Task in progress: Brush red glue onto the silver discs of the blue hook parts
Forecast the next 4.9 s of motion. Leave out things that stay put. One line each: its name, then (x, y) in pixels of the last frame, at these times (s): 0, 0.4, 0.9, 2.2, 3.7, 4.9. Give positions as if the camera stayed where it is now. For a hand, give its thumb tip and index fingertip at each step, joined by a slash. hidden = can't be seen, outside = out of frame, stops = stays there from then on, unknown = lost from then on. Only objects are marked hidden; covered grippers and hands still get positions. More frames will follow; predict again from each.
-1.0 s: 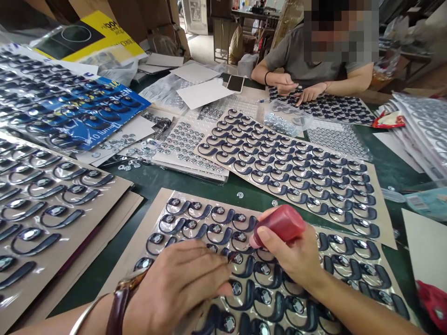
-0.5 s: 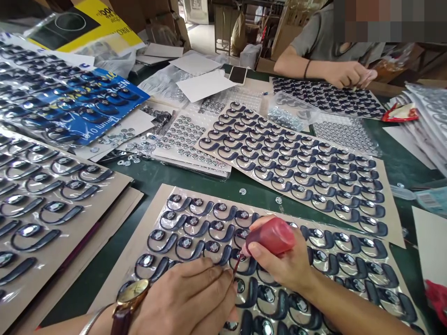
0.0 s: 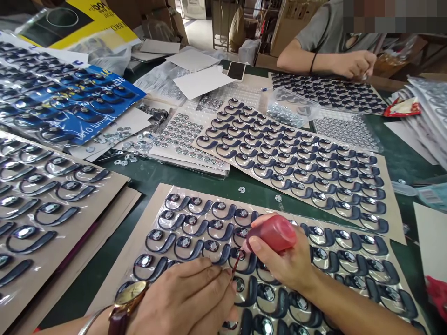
red glue squeeze bottle: (271, 234) (274, 231) (274, 231) (273, 241) (273, 268) (280, 265)
left hand: (232, 316)/(243, 294) (235, 316)/(241, 291) (229, 317)/(241, 291) (223, 268)/(236, 267) outside outside
right hand: (252, 244)/(253, 230) (256, 238)/(259, 229) (254, 240)/(255, 228) (249, 251)/(253, 247) (252, 278)/(252, 263) (260, 272)/(258, 263)

